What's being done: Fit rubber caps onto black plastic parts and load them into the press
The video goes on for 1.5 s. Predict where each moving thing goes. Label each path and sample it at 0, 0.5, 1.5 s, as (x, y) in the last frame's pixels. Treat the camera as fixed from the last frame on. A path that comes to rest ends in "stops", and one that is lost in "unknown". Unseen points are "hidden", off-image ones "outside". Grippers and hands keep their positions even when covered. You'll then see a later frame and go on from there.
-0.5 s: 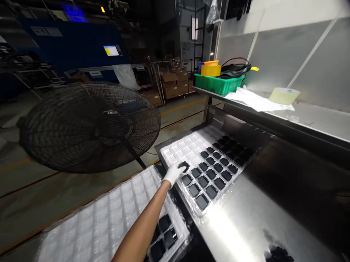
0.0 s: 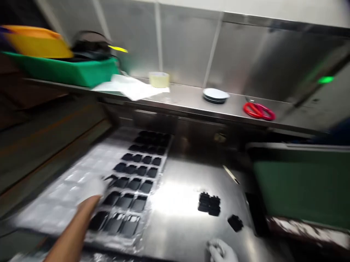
black plastic part: (102, 198) (124, 175) (124, 175)
black plastic part: (235, 223) (235, 223) (220, 254)

